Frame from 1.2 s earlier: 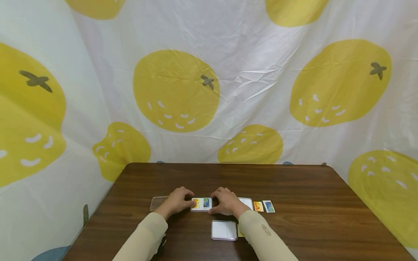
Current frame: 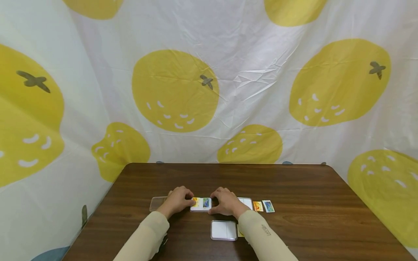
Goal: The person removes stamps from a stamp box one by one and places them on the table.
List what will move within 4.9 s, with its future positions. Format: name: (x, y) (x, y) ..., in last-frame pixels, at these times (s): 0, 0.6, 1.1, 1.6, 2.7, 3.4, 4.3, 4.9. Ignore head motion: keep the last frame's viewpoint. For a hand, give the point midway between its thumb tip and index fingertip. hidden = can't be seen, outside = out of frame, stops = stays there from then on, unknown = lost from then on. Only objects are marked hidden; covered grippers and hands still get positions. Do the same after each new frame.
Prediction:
orange and yellow stamp: (196, 202) (195, 201) (195, 197) (193, 197) (188, 206) (187, 214) (186, 219) (185, 220)
left hand: (198, 197) (196, 194) (195, 192) (193, 192) (189, 200) (187, 207) (187, 212) (187, 211)

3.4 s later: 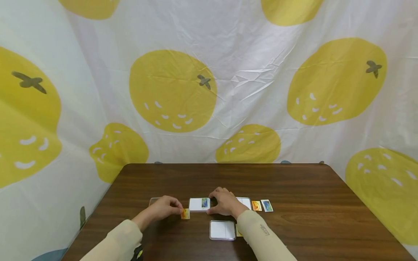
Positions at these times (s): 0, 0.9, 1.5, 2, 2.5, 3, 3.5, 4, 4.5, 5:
left hand: (186, 207) (185, 212) (185, 212) (185, 213) (185, 211) (189, 205) (194, 200) (199, 195) (202, 192) (204, 193)

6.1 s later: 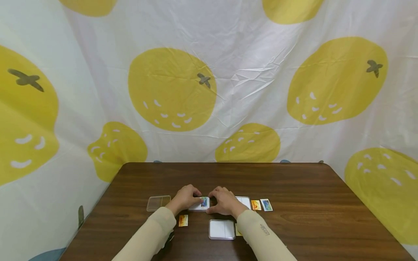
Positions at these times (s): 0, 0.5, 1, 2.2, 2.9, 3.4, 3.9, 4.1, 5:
blue and green stamp: (204, 202) (204, 202) (204, 201) (203, 200) (199, 198) (196, 203) (196, 211) (195, 214) (194, 219)
left hand: (205, 195) (205, 195) (205, 195) (203, 193) (199, 193) (196, 197) (195, 204) (194, 206) (195, 210)

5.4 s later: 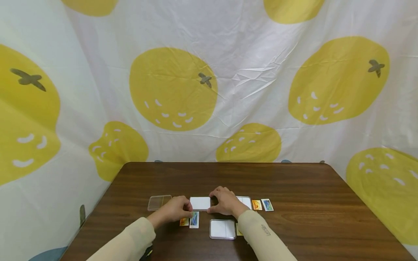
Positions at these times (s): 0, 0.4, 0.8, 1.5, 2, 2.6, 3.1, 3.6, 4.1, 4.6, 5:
left hand: (195, 210) (195, 210) (194, 207) (192, 203) (185, 199) (173, 196) (164, 196) (162, 198) (162, 199) (164, 200) (167, 198)

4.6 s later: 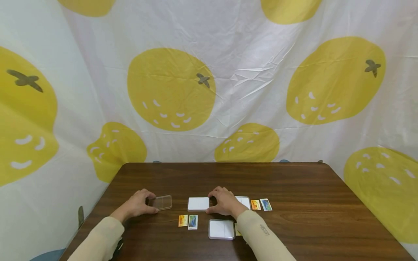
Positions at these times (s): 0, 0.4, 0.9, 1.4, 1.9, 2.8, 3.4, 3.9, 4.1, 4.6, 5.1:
clear plastic stamp box lid: (161, 203) (165, 201) (172, 199) (183, 197) (193, 196) (197, 199) (198, 201) stops
left hand: (162, 200) (166, 199) (173, 196) (184, 194) (192, 193) (196, 196) (197, 199) stops
right hand: (209, 200) (209, 199) (209, 200) (207, 193) (203, 192) (207, 196) stops

